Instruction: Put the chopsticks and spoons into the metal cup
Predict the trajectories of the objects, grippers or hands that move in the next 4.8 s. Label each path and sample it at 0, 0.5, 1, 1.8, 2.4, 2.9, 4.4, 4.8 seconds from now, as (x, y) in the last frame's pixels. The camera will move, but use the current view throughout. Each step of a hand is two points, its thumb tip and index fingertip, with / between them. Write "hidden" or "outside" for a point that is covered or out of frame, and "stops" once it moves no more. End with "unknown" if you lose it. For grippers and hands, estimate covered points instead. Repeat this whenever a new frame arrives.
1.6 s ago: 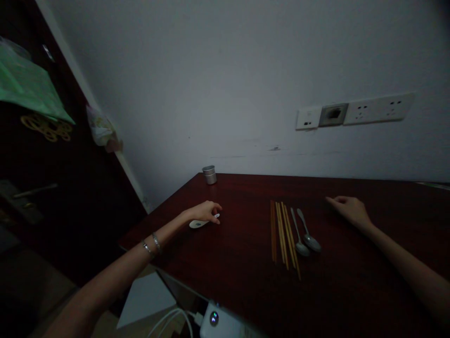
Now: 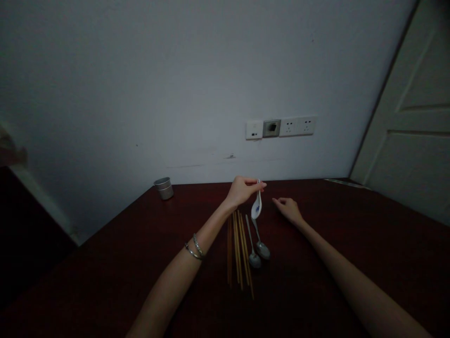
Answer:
white ceramic spoon: (257, 204) (252, 196) (251, 197) (262, 217) (266, 229) stops
left hand: (267, 184)/(266, 189) (258, 180)/(256, 181) (256, 179)/(255, 178) (234, 184)/(234, 191) (223, 192)/(225, 198) stops
right hand: (273, 199)/(277, 209) (263, 185)/(262, 189) (252, 191)/(251, 192) (259, 209)/(262, 212) (264, 225)/(267, 226) (262, 224)/(266, 225) (281, 201)/(287, 211) (288, 201)/(291, 211)

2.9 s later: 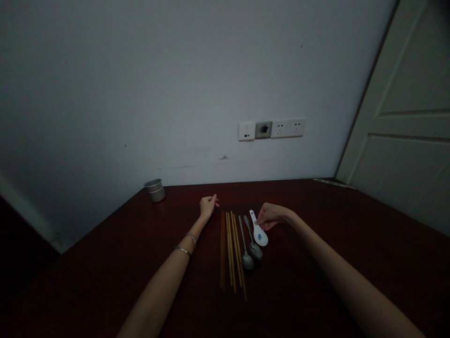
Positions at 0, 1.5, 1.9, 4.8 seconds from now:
right hand: (255, 225)/(259, 226) (272, 202)/(278, 211) (279, 201)/(282, 211) (278, 202)/(282, 211)

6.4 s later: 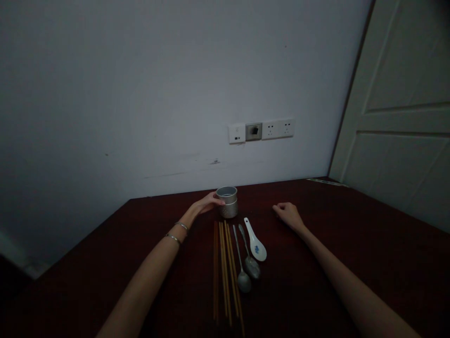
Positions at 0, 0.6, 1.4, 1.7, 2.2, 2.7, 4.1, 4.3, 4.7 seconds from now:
left hand: (224, 205)/(230, 195) (221, 206)/(228, 196) (217, 210)/(224, 195) (209, 207)/(213, 198) (216, 229)/(214, 231) (217, 235)/(211, 239) (220, 234)/(215, 233) stops

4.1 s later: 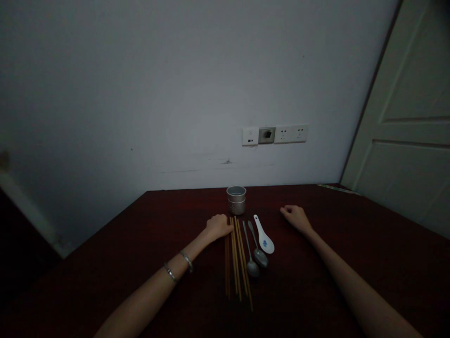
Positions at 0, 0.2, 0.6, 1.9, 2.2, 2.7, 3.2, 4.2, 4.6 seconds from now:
pair of reddish-brown chopsticks: (227, 257) (227, 257) (227, 257) (244, 210) (243, 207) (247, 204) (248, 197) stops
left hand: (231, 227)/(225, 226) (230, 227)/(225, 225) (230, 227)/(225, 225) (244, 182)/(239, 184) (243, 181)/(239, 184) (246, 178)/(242, 180) (246, 171)/(244, 171) stops
right hand: (282, 209)/(287, 217) (282, 209)/(287, 218) (282, 209)/(287, 218) (245, 200)/(238, 198) (241, 198)/(237, 199) (244, 198)/(240, 197) (247, 190)/(237, 188) (247, 189)/(248, 185) (246, 188)/(246, 185)

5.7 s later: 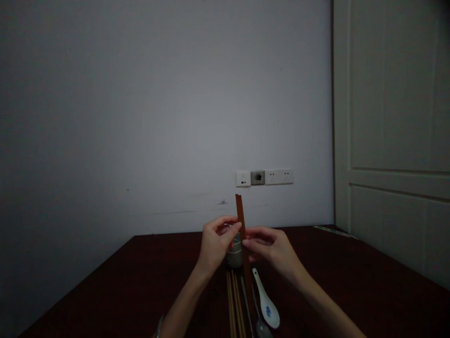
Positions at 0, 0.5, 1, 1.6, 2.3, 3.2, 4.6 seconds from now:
pair of reddish-brown chopsticks: (245, 255) (244, 255) (245, 256) (244, 256) (241, 261) (245, 272) (246, 281)
left hand: (241, 224)/(239, 223) (242, 225)/(239, 223) (242, 225)/(239, 224) (242, 226)/(240, 224) (243, 225)/(243, 229) (252, 234)/(253, 236) (253, 236)/(257, 242)
right hand: (244, 242)/(242, 235) (245, 242)/(241, 234) (245, 242)/(242, 234) (243, 243)/(242, 236) (240, 252)/(238, 243) (246, 222)/(242, 210) (245, 219)/(241, 223)

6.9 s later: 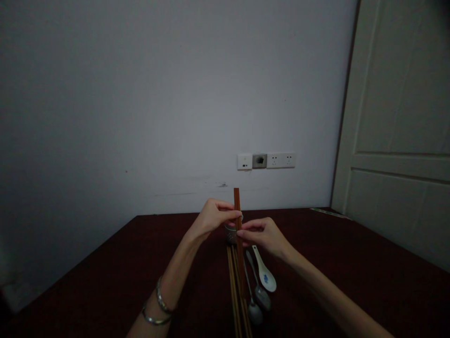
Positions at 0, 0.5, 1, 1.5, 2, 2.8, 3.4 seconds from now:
pair of reddish-brown chopsticks: (240, 242) (239, 241) (240, 207) (232, 188) (229, 202) (228, 208) (228, 209)
left hand: (242, 214)/(242, 217) (242, 216)/(241, 216) (216, 201)/(217, 202) (211, 226)/(213, 228) stops
right hand: (239, 233)/(236, 232) (238, 234)/(236, 234) (239, 201)/(240, 201) (231, 184)/(232, 184) (228, 198)/(229, 198) (227, 207)/(228, 207) (227, 209)/(228, 209)

